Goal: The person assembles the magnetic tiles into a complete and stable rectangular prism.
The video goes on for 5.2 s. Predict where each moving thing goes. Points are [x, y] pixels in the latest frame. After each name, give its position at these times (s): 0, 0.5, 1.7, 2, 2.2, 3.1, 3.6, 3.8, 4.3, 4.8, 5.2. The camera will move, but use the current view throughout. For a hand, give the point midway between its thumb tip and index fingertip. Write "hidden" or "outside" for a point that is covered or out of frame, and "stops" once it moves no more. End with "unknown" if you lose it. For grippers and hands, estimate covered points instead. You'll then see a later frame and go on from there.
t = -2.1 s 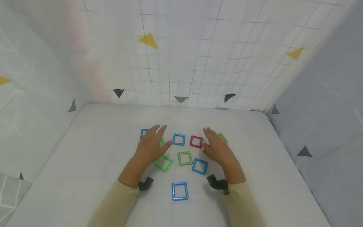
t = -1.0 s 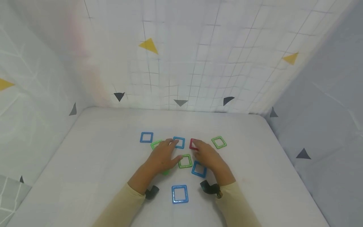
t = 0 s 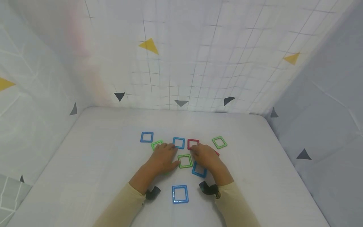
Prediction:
red square magnetic tile: [193, 144] [193, 145] [191, 146] [190, 146] [190, 146] [188, 147] stops
left hand: [183, 155] [181, 154] [178, 149] stops

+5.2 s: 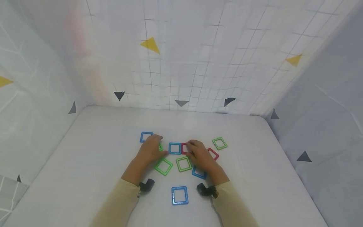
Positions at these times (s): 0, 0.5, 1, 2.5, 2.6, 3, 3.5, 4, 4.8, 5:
green square magnetic tile: [159, 147] [159, 147] [158, 147] [159, 146] [158, 146] [159, 144] [161, 145] [165, 145] [167, 146] [168, 146]

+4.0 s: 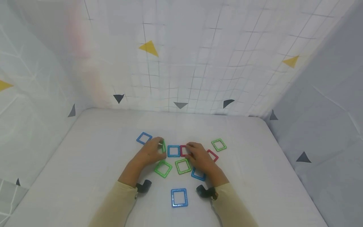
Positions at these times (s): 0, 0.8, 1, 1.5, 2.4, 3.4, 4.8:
green square magnetic tile: [183, 166] [183, 166] [183, 166] [183, 166] [183, 166] [183, 167] [177, 157]
right hand: [189, 151] [188, 151] [188, 151] [188, 151] [184, 161] [185, 161] [183, 154]

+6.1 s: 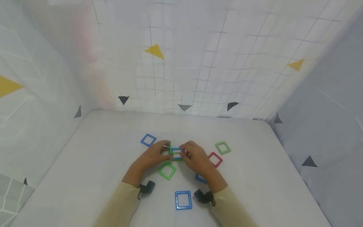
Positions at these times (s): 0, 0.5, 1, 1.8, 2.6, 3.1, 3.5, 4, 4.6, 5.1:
green square magnetic tile: [167, 171] [167, 171] [167, 171] [169, 173] [177, 171] [183, 166] [188, 162] [191, 160] [191, 157] [188, 159]
right hand: [183, 153] [175, 168] [176, 170] [177, 169] [182, 166] [189, 162] [194, 160] [197, 157] [197, 155] [194, 159]

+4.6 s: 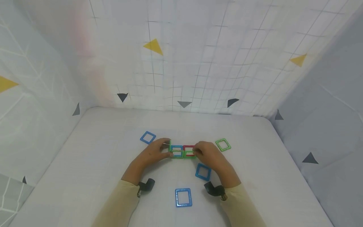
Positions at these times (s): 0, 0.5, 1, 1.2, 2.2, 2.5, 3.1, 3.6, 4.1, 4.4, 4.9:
red square magnetic tile: [189, 151] [188, 153] [185, 156] [184, 157] [183, 162] stops
green square magnetic tile: [191, 154] [188, 156] [183, 161] [181, 163] stops
red square magnetic tile: [215, 156] [215, 156] [215, 156] [215, 156] [215, 156] [215, 156] [215, 156] [214, 156] [206, 151] [201, 150] [194, 149]
right hand: [197, 152] [194, 156] [186, 161] [183, 162] [204, 152] [211, 150] [219, 152] [219, 152] [212, 148] [205, 147] [201, 150]

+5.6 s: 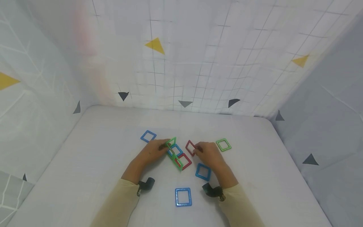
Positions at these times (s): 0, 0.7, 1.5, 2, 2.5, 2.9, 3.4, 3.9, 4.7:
red square magnetic tile: [191, 148] [185, 146] [183, 146] stops
right hand: [197, 150] [191, 148] [188, 148] [187, 148] [187, 148] [186, 148] [187, 149] [190, 151] [206, 161]

